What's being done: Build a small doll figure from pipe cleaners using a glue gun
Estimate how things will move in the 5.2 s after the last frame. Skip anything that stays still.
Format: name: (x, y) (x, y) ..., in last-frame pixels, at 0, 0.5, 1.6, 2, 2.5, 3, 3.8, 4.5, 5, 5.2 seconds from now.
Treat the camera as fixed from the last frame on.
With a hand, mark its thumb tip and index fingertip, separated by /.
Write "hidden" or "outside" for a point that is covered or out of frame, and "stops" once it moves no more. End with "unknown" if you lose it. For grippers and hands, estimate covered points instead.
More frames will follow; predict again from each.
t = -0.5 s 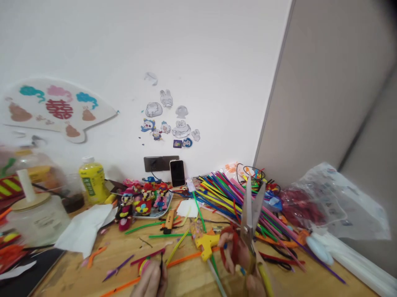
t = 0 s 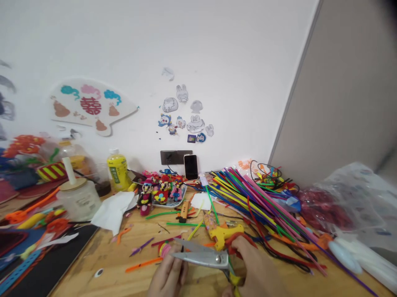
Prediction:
scissors with red and yellow handles: (220, 259) (219, 259) (220, 250) (214, 250) (207, 258) (207, 263) (210, 251) (261, 220) (257, 224) (256, 225)
black pipe cleaner: (182, 254) (187, 254) (186, 253) hidden hidden hidden hidden (195, 283) outside outside
left hand: (182, 256)/(187, 265) (184, 259)/(188, 254) (184, 256)/(185, 246) (182, 256)/(181, 255) (184, 256)/(186, 253) (183, 265)/(188, 259) (187, 260)/(190, 266) (200, 285)/(196, 277) (176, 249)/(183, 245) (172, 247)/(182, 242)
right hand: (233, 282)/(230, 257) (232, 276)/(229, 256) (229, 266)/(231, 252) (229, 263)/(230, 249) (229, 267)/(225, 254) (235, 273)/(224, 261) (234, 263)/(228, 254) (268, 228)/(271, 224) (259, 231)/(249, 219) (237, 244)/(221, 228)

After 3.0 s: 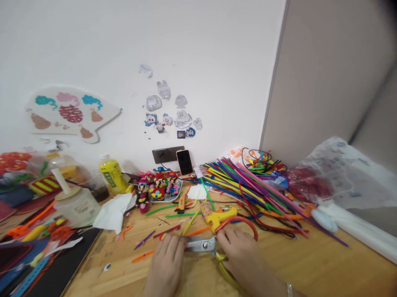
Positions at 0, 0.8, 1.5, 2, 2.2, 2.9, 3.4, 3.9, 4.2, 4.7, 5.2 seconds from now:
scissors with red and yellow handles: (207, 245) (209, 235) (254, 202) (250, 206) stops
yellow glue gun: (213, 218) (213, 218) (213, 218) (213, 218) (212, 218) (221, 206) (220, 222) (215, 230) stops
small pink pipe cleaner doll: (164, 239) (164, 239) (164, 239) (168, 244) (168, 240) (180, 239) (185, 246) stops
black pipe cleaner: hidden hidden (191, 260) outside stops
left hand: (181, 248)/(186, 244) (185, 245)/(188, 249) (199, 263)/(195, 257) (174, 237)/(182, 233) (171, 236)/(180, 231) (186, 238)/(176, 241) (188, 251)/(189, 240) (189, 248)/(190, 239) stops
right hand: (230, 249)/(219, 240) (229, 241)/(223, 234) (259, 207)/(262, 204) (250, 211)/(241, 202) (231, 225)/(215, 213) (226, 214)/(217, 203) (216, 230)/(221, 226) (212, 239)/(219, 232) stops

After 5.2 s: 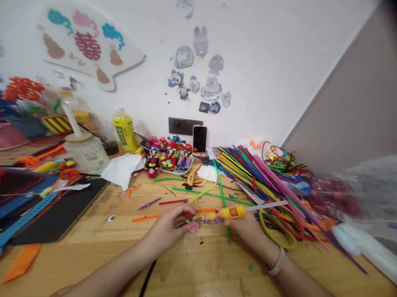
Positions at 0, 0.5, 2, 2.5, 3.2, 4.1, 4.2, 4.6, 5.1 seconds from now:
yellow glue gun: (226, 214) (226, 213) (218, 204) stops
small pink pipe cleaner doll: (192, 224) (192, 224) (193, 224) (194, 225) (198, 232) (198, 232) (198, 232) (198, 232) (196, 224)
left hand: (198, 226)/(196, 217) (197, 225)/(196, 218) (197, 228)/(193, 217) (197, 228)/(193, 217) (201, 239)/(197, 227) (200, 239)/(197, 227) (200, 238)/(197, 226) (201, 239)/(197, 227) (198, 229)/(197, 216)
right hand: (221, 221)/(225, 215) (220, 220)/(225, 217) (200, 242)/(199, 243) (201, 242)/(201, 244) (204, 226)/(205, 232) (204, 227)/(205, 231) (204, 227)/(205, 230) (203, 228)/(204, 233) (222, 214)/(219, 217)

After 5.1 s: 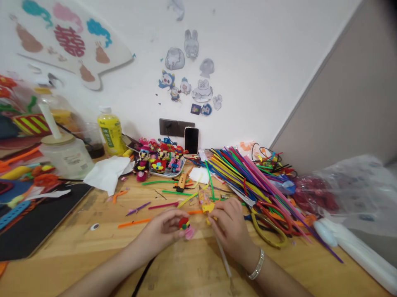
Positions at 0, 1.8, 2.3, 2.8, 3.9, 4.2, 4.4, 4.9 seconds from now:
small pink pipe cleaner doll: (187, 228) hidden hidden (176, 219) (174, 213) (172, 209) (175, 212) (177, 216)
black pipe cleaner: (145, 273) hidden hidden hidden hidden (162, 247) (174, 262) (172, 261)
light pink pipe cleaner: hidden (261, 177) (268, 185) (269, 188) stops
magenta pipe cleaner: hidden hidden hidden hidden (235, 184) (238, 197) stops
right hand: (213, 216)/(210, 218) (275, 195)/(273, 194) (275, 200)/(280, 204) (274, 181)/(274, 191) (237, 204)/(228, 201) (173, 257)/(169, 249) (176, 253)/(176, 250) (192, 237)/(189, 241)

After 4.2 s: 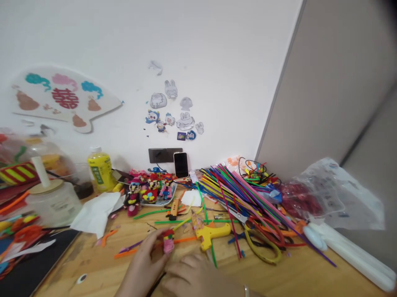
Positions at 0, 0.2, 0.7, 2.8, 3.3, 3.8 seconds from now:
small pink pipe cleaner doll: (168, 242) (172, 245) (173, 249) (171, 245) (171, 245) hidden
black pipe cleaner: (155, 285) outside (167, 295) hidden hidden hidden
left hand: (168, 245)/(168, 230) (171, 250)/(172, 235) (178, 255)/(179, 245) unknown
right hand: outside/(165, 290) (173, 293)/(174, 290) (189, 271)/(186, 275) (219, 230)/(223, 227) (252, 222)/(247, 208) unknown

